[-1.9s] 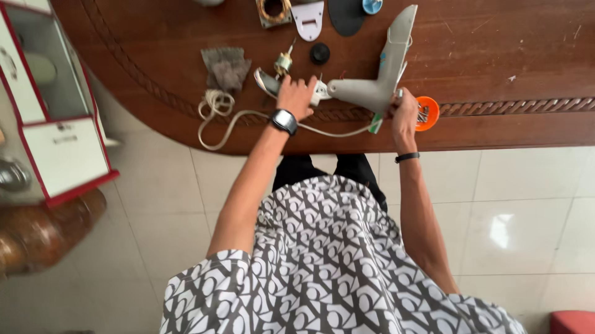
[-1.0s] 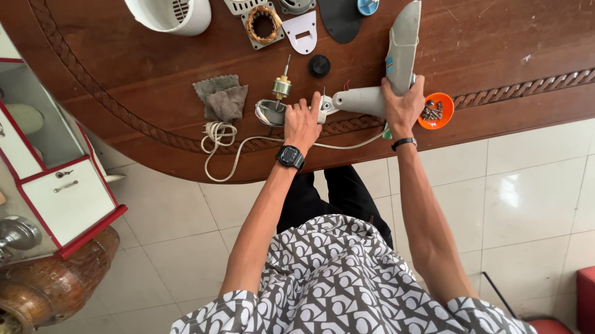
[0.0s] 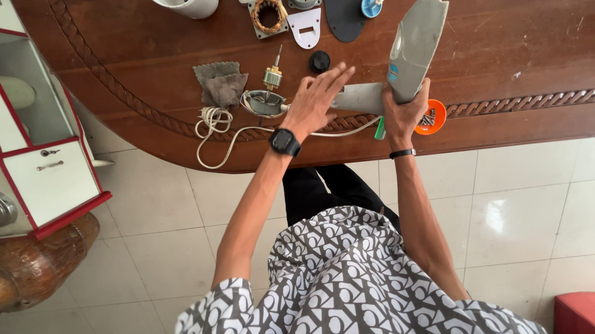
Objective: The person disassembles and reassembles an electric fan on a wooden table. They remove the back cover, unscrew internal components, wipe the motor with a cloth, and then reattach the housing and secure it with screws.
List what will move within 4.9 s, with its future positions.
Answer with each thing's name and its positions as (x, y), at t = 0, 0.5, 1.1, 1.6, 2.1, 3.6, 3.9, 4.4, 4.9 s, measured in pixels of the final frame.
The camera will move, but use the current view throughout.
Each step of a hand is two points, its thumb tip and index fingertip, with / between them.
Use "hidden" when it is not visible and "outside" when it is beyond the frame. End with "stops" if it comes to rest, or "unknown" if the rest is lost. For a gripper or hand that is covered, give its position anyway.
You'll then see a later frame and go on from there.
grey L-shaped fan stand: (402, 78) (402, 78) (395, 81) (396, 84) (400, 76) (392, 76) (385, 73) (380, 75) (381, 85)
left hand: (335, 117)/(347, 70) (341, 115)/(338, 92) (340, 104)/(337, 94) (317, 123)/(312, 92) (320, 110)/(307, 86) (320, 103)/(313, 92) (312, 98)/(313, 92) (313, 96)/(315, 93) (313, 102)/(320, 94)
right hand: (388, 83)/(405, 82) (389, 84)/(406, 87) (384, 86)/(401, 90) (383, 87)/(400, 91) (389, 78)/(409, 80) (383, 79)/(399, 74) (373, 76)/(385, 71) (369, 76)/(385, 72) (370, 94)/(384, 81)

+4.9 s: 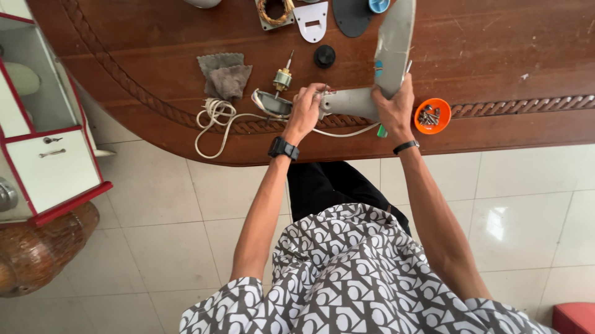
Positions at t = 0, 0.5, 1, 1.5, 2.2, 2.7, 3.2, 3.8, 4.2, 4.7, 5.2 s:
grey L-shaped fan stand: (387, 76) (376, 66) (376, 63) (379, 66) (379, 71) (379, 68) (375, 65) (370, 65) (365, 59) (365, 65) (363, 66)
left hand: (318, 92)/(325, 85) (319, 94)/(330, 88) (321, 91)/(331, 89) (322, 100)/(328, 92) (326, 102)/(329, 90) (317, 124)/(310, 94) (319, 122)/(311, 96) (316, 120)/(308, 94) (313, 119)/(307, 95) (318, 125)/(306, 87) (325, 114)/(309, 91)
right hand: (376, 86)/(391, 72) (369, 75)/(385, 60) (371, 69)/(387, 54) (373, 75)/(387, 61) (373, 76)/(388, 66) (370, 78)/(385, 62) (368, 76)/(382, 61) (364, 70)/(380, 60) (359, 71)/(376, 59) (359, 72)/(377, 60) (353, 69)/(373, 58)

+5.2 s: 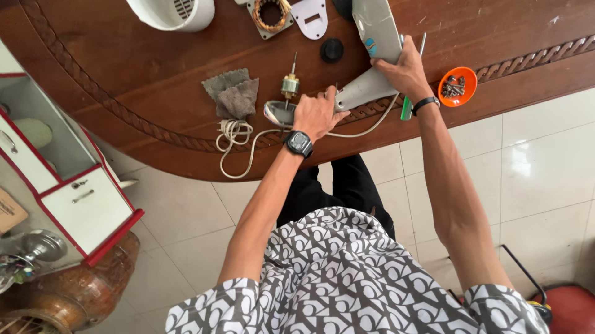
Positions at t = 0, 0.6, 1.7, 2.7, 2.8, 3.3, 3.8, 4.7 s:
grey L-shaped fan stand: (383, 54) (384, 53) (379, 57) (383, 56) (386, 56) (387, 62) (382, 66) (392, 62)
left hand: (349, 113)/(327, 92) (346, 116)/(328, 88) (346, 117)/(329, 91) (344, 113)/(328, 91) (344, 112)/(328, 90) (345, 120)/(330, 91) (350, 130)/(334, 99) (356, 122)/(337, 93)
right hand: (373, 60)/(393, 42) (376, 65)/(390, 48) (373, 64)/(389, 50) (374, 66)/(390, 51) (377, 68)/(392, 52) (379, 76)/(391, 58) (374, 78)/(387, 64) (385, 74)/(396, 56)

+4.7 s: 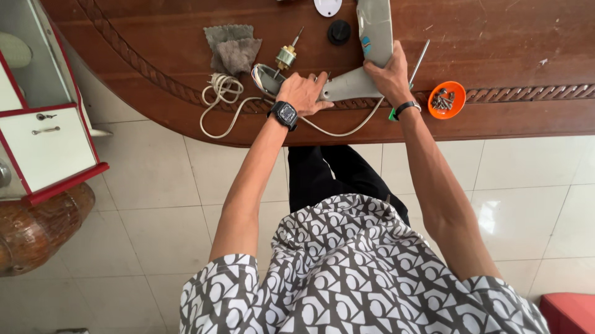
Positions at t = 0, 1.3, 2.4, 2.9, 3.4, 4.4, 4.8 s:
left hand: (333, 106)/(321, 74) (332, 107)/(320, 78) (328, 105)/(317, 80) (327, 106)/(317, 80) (322, 95)/(321, 83) (320, 74)/(316, 83) (325, 80)/(316, 85)
right hand: (367, 64)/(380, 50) (376, 52)/(395, 51) (324, 102)/(335, 97) (317, 97)/(329, 98) (325, 95)/(329, 95) (317, 99)/(340, 90) (321, 104)/(339, 94)

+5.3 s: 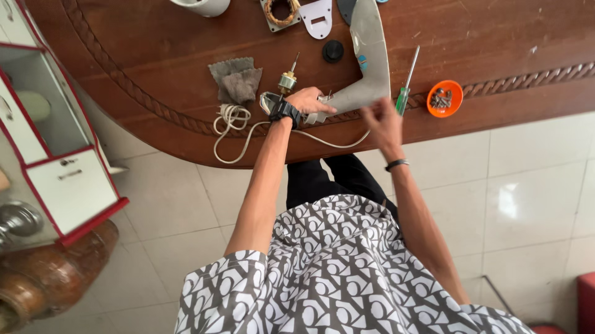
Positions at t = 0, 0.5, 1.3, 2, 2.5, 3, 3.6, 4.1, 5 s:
green-handled screwdriver: (406, 87) (422, 88) (520, 86) (578, 85) (589, 77) (507, 93) (371, 99) (369, 113) (359, 95)
left hand: (332, 113)/(321, 103) (334, 111)/(324, 94) (444, 96)/(445, 92) (449, 87)/(453, 87) (451, 94)/(455, 87) (373, 79)/(365, 78) (333, 87)/(326, 85) (329, 84)/(321, 79) (329, 82)/(323, 82)
right hand: (363, 108)/(374, 109) (394, 112)/(406, 115) (451, 117)/(436, 114) (490, 126)/(473, 125) (497, 119)/(480, 119) (424, 117)/(429, 126) (345, 110)/(351, 123) (366, 148)/(374, 136) (351, 139)/(350, 123)

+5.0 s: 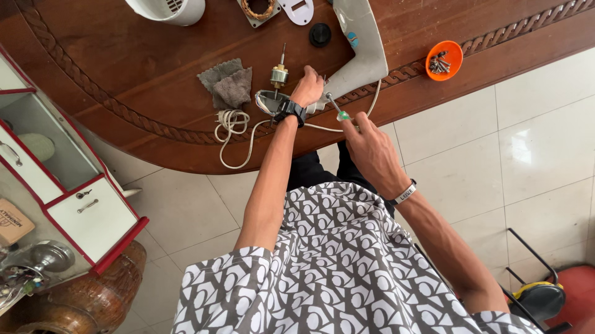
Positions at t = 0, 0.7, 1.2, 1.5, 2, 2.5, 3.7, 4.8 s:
grey L-shaped fan stand: (366, 52) (366, 52) (366, 52) (366, 52) (366, 52) (366, 52) (366, 52) (355, 37)
right hand: (350, 137)/(346, 121) (352, 123)/(362, 116) (348, 130)/(357, 119) (342, 123)/(364, 115) (346, 126)/(370, 118) (352, 120)/(371, 116) (358, 120)/(375, 115) (362, 131)/(378, 140)

